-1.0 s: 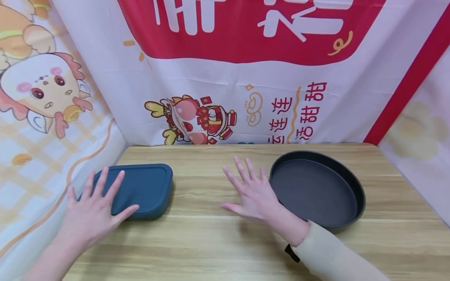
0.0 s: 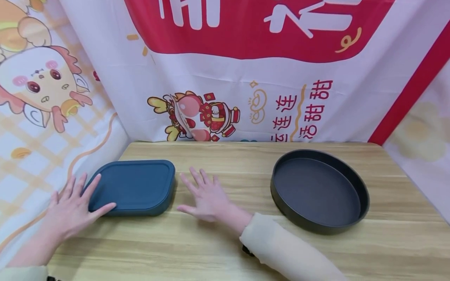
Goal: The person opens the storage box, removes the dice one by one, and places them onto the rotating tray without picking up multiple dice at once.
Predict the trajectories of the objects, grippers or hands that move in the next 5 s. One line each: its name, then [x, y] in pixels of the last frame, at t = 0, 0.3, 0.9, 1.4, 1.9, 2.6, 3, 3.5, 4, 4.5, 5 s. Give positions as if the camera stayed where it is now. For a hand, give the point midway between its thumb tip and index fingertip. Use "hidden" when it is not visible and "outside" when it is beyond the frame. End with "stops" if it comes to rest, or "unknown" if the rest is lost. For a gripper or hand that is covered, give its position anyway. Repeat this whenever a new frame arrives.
dark blue storage box: [130, 196] [130, 196] [131, 196] [133, 195] [146, 194] [165, 195] [182, 196] [201, 196] [216, 195] [221, 195] [221, 195]
dark blue box lid: [129, 186] [129, 186] [131, 186] [133, 185] [146, 183] [166, 185] [182, 185] [201, 185] [216, 184] [221, 184] [221, 184]
left hand: [106, 188] [105, 189] [100, 189] [101, 191] [113, 193] [131, 193] [147, 193] [165, 193] [180, 191] [185, 192] [209, 202]
right hand: [176, 190] [167, 192] [162, 188] [163, 187] [177, 187] [197, 189] [214, 189] [233, 190] [248, 192] [253, 190] [254, 191]

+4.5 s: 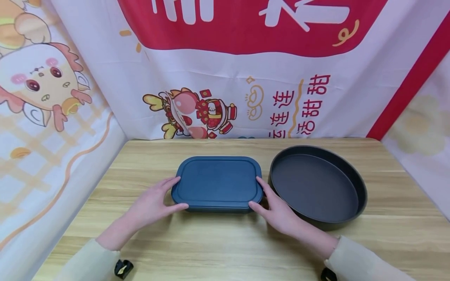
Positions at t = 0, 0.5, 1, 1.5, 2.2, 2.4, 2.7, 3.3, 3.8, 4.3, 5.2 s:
dark blue box lid: [217, 182] [217, 182] [218, 181] [218, 182] [217, 181] [217, 181] [218, 180] [217, 179] [216, 179] [206, 167] [164, 156]
left hand: [181, 190] [205, 199] [206, 206] [207, 207] [206, 205] [206, 205] [207, 205] [205, 201] [203, 198] [192, 184] [143, 172]

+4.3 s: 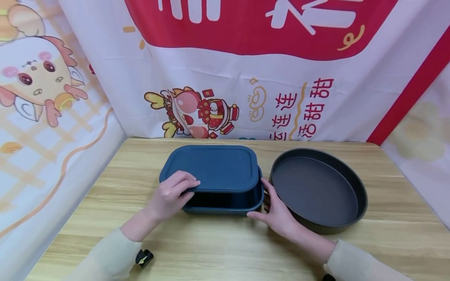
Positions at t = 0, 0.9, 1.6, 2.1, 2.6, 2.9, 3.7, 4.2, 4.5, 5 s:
dark blue box lid: [210, 168] [166, 156] [146, 165] [135, 175] [133, 177] [134, 180] [140, 195] stops
left hand: [195, 186] [145, 172] [123, 164] [115, 162] [113, 160] [115, 165] [127, 187] [127, 191] [127, 190] [132, 184]

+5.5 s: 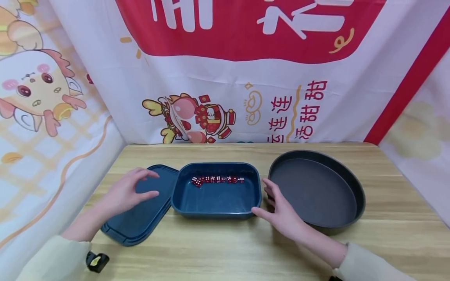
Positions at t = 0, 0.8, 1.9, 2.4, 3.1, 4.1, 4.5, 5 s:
red die with white dots: [242, 180] [242, 180] [242, 180] [242, 180] [241, 181] [244, 179] [265, 178] [300, 178]
left hand: [157, 185] [208, 184] [243, 172] [242, 179] [240, 183] [244, 180] [264, 178] [298, 179]
right hand: [254, 192] [303, 186] [347, 191] stops

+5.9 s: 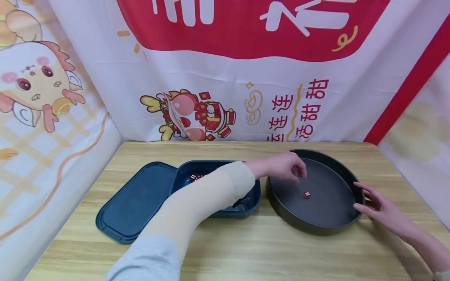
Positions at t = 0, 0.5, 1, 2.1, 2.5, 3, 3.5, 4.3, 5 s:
red die with white dots: hidden hidden hidden [237, 182] [239, 189] [237, 181] [256, 172] [290, 179] [306, 180]
left hand: [298, 180] [275, 184] [246, 179] [234, 184] [237, 190] [235, 182] [256, 173] [288, 179] [304, 180]

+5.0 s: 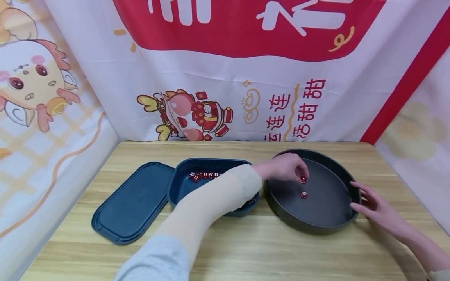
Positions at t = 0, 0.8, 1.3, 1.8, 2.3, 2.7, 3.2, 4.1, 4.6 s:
red die with white dots: [303, 180] [300, 188] stops
red die with white dots: hidden hidden hidden hidden [226, 177] [226, 179] [227, 184] [254, 175] [287, 174]
left hand: [301, 180] [289, 177] [260, 175] [238, 176] [227, 180] [226, 181] [225, 184] [252, 176] [285, 174]

